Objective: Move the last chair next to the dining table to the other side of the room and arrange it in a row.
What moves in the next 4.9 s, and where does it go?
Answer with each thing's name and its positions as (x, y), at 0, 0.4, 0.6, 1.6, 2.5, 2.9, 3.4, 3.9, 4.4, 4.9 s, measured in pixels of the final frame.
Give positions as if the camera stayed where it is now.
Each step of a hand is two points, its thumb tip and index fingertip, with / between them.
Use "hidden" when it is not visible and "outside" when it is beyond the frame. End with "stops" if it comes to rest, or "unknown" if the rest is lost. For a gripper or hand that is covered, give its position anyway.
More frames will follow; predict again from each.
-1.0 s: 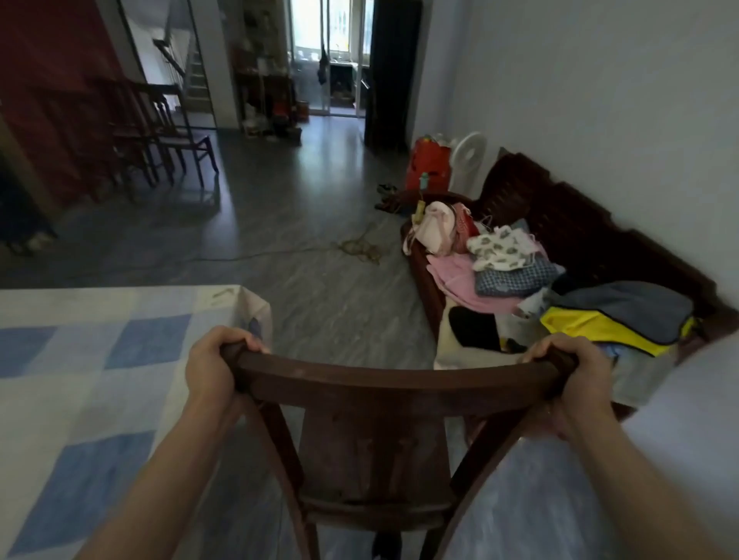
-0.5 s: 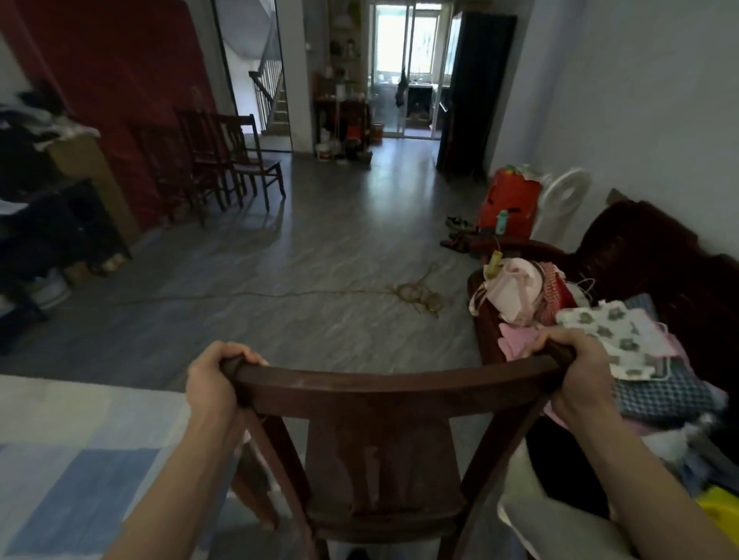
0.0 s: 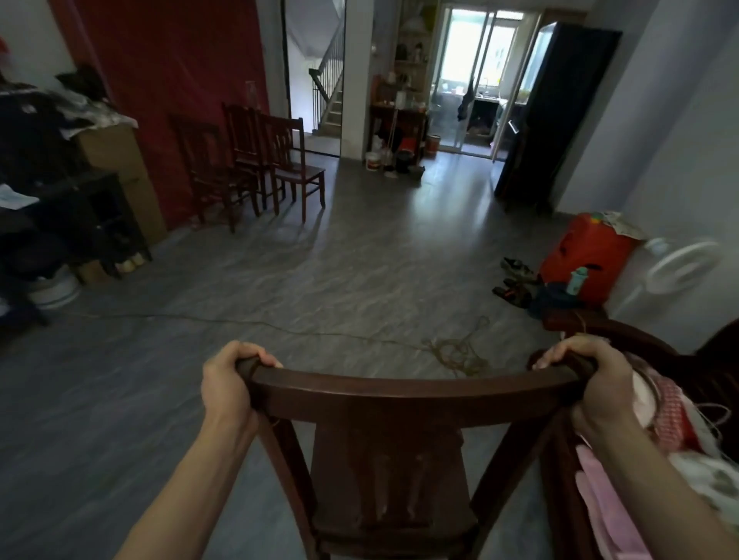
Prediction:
dark wooden chair: (395, 462) (349, 257) (321, 210) (251, 126) (252, 115) (257, 119) (252, 121) (245, 128) stops
left hand: (259, 351)/(264, 359) (265, 210)/(270, 212) (244, 178)/(251, 179) (211, 107)/(215, 108) (234, 103)/(236, 101) (239, 108)/(241, 109) (235, 114)/(237, 114) (230, 120)/(232, 121) (227, 124)/(230, 126) (226, 123)/(229, 126)
right hand: (572, 346)/(558, 359) (437, 207)/(430, 212) (392, 169)/(385, 172) (294, 114)/(289, 114) (289, 116)/(283, 115) (289, 120)/(285, 121) (284, 122)/(281, 124) (279, 131)/(275, 129) stops

